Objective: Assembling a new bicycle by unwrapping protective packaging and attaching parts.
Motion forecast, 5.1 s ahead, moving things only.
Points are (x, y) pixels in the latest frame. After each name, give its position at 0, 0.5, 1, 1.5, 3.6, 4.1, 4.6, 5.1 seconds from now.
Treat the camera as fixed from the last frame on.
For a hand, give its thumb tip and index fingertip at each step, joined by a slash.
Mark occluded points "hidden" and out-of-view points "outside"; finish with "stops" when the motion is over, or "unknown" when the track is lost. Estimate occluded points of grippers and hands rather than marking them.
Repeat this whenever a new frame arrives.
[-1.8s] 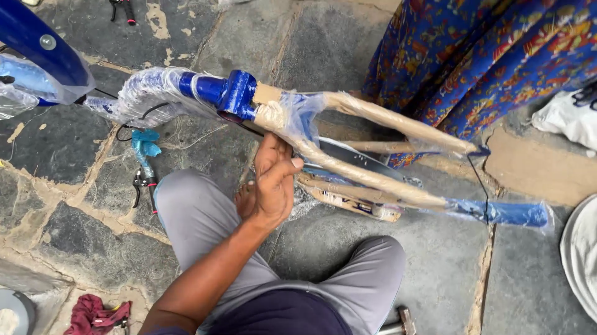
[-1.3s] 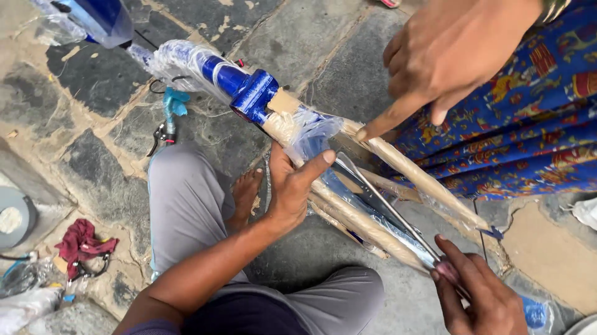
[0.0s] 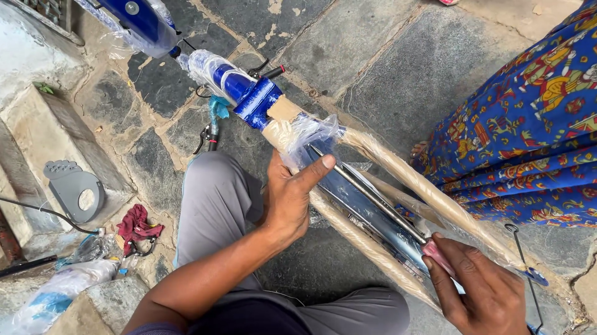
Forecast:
blue bicycle frame in protective wrapping: (257, 103) (257, 106) (257, 108) (254, 108) (413, 84) (388, 151) (347, 236) (316, 285)
pink-handled screwdriver: (392, 215) (398, 216) (396, 226) (394, 225) hidden outside stops
left hand: (332, 162)/(314, 134) (324, 164)/(309, 135) (321, 173)/(302, 139) (319, 170)/(301, 137) (191, 154)/(190, 156) (215, 176)/(200, 168) (199, 205)/(191, 199) (182, 227)/(178, 224)
right hand: (429, 260)/(439, 235) (435, 254)/(446, 239) (416, 271)/(423, 256) (414, 270)/(425, 248) unknown

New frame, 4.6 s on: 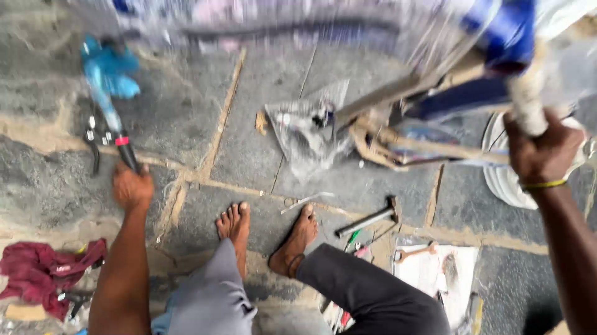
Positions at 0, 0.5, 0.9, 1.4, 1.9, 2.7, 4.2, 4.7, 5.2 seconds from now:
blue bicycle frame in protective wrapping: (499, 37) (438, 114) (491, 159) (483, 169) (483, 169) (483, 169) (454, 99) (425, 107) (427, 100)
left hand: (147, 169)/(127, 169) (141, 209)/(125, 211) (213, 238)/(210, 215) (352, 215)/(349, 212) (420, 282)/(409, 287) (406, 228)/(387, 222) (131, 193)/(106, 193) (149, 203)/(118, 196) (147, 201)/(124, 199)
right hand: (511, 125)/(519, 124) (495, 201)/(506, 201) (493, 275)/(534, 266) (377, 303)/(387, 283) (393, 306)/(401, 303) (391, 291)/(399, 287) (513, 214)/(520, 198) (520, 216)/(534, 213) (526, 214)/(537, 207)

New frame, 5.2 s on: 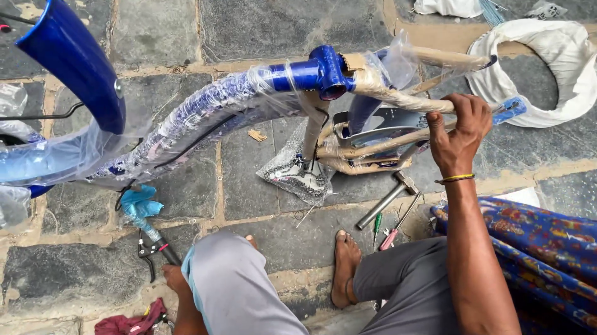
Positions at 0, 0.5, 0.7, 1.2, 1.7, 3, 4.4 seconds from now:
blue bicycle frame in protective wrapping: (325, 73) (315, 69) (318, 73) (316, 69) (313, 68) (333, 81) (324, 77)
left hand: (182, 261)/(164, 267) (176, 239)/(162, 241) (193, 205)/(184, 195) (275, 202)/(265, 183) (282, 213)/(272, 187) (277, 66)/(258, 49) (265, 57)/(252, 87)
right hand: (425, 112)/(444, 103) (427, 116)/(448, 98) (431, 128)/(459, 104) (397, 167)/(408, 162) (393, 171)/(404, 163) (416, 79)/(422, 57) (379, 69)/(381, 55)

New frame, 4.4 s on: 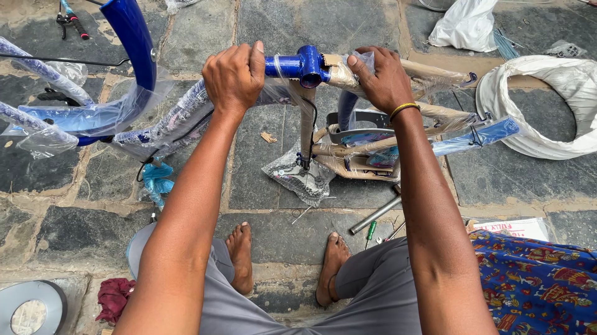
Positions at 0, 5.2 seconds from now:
blue bicycle frame in protective wrapping: (308, 66) (286, 157)
left hand: (258, 43)/(250, 68) outside
right hand: (348, 60)/(359, 54) (399, 253)/(395, 237)

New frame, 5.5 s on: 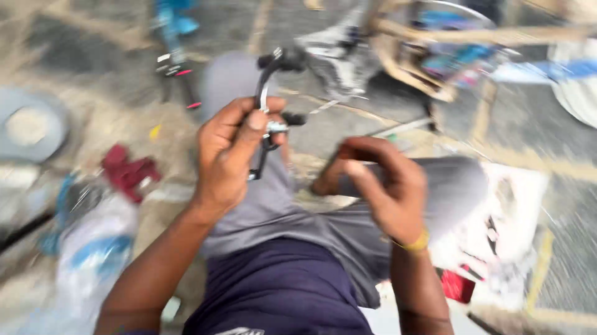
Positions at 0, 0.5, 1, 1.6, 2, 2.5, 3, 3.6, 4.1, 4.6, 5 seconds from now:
blue bicycle frame in protective wrapping: (420, 37) (420, 37) outside outside outside stops
black caliper brake: (269, 112) (338, 75) (353, 78) (358, 85) (381, 69) (394, 74) (390, 73) (389, 74) (388, 75) (379, 89) (378, 89)
left hand: (261, 127)/(274, 112) (344, 90)/(343, 84) (358, 81)/(356, 87) (363, 91)/(364, 91) (381, 85)/(384, 75) (385, 90)/(394, 77) (387, 88)/(391, 77) (385, 88)/(390, 76) (386, 89)/(390, 77) (382, 81)/(386, 83) (381, 82)/(384, 84)
right hand: (355, 168)/(355, 147) (411, 74)/(409, 77) (503, 51)/(525, 31) (494, 56)/(500, 51) (407, 81)/(399, 89) (391, 88)/(383, 99) (390, 90)/(386, 93) (393, 96)/(390, 89) (393, 96)/(392, 90) (379, 90)/(384, 88) (388, 92)/(388, 91)

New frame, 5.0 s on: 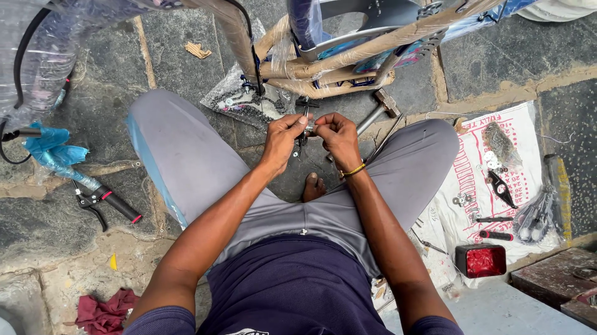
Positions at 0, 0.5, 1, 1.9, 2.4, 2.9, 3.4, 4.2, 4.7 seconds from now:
black caliper brake: (305, 127) (304, 132) (312, 131) (323, 87) (325, 82) (321, 83) (325, 81) (323, 82) hidden
small silver nut: hidden hidden hidden hidden hidden hidden (256, 79) (271, 73) hidden
left hand: (304, 119)/(310, 116) (302, 117)/(312, 119) (291, 114)/(306, 114) (310, 80)/(312, 72) (318, 77)/(315, 62) (313, 72)/(311, 61) (315, 70)/(314, 58) (309, 80)/(311, 70) (319, 78)/(322, 65)
right hand: (316, 127)/(317, 123) (314, 125)/(310, 122) (341, 111)/(325, 128) (349, 143)/(344, 138) (328, 156)/(323, 155) (316, 135)/(316, 125) (259, 84)/(254, 72) (281, 75)/(271, 62) (293, 60)/(297, 53)

